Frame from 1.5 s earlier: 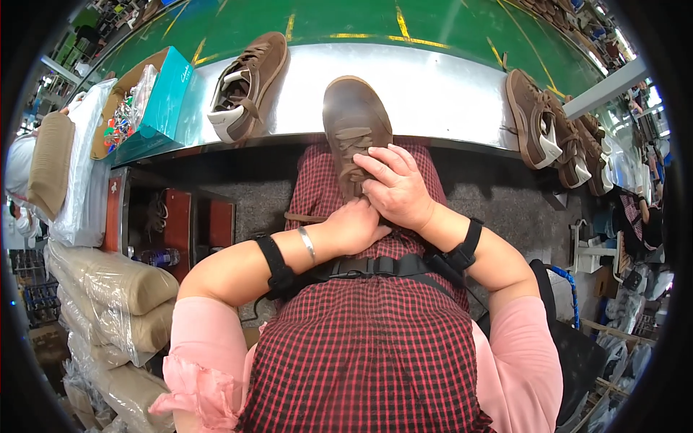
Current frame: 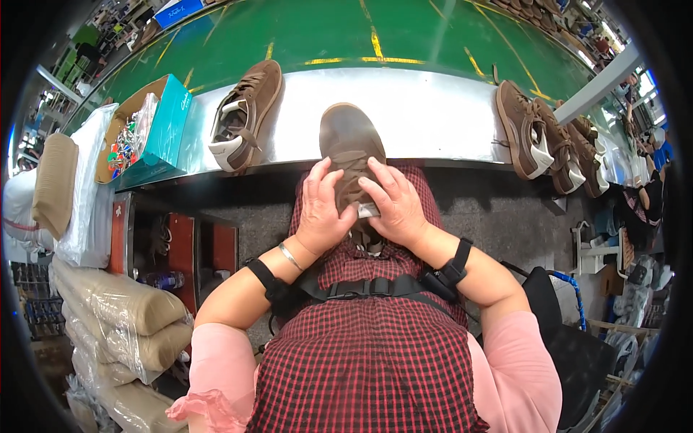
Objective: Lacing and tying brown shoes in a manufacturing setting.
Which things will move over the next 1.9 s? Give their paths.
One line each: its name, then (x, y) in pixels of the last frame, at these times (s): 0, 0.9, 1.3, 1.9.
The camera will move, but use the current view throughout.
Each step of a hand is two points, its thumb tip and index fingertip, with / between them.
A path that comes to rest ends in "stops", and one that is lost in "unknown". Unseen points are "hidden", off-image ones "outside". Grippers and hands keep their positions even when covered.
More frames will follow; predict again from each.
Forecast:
brown shoelace: (353, 182) (360, 204) (352, 201) (357, 198)
left hand: (348, 206)/(340, 172) (338, 211)/(328, 203) (322, 215)/(315, 217) (327, 204)/(327, 207)
right hand: (372, 207)/(361, 179) (390, 202)/(403, 197) (377, 199)/(385, 198) (380, 197)/(385, 199)

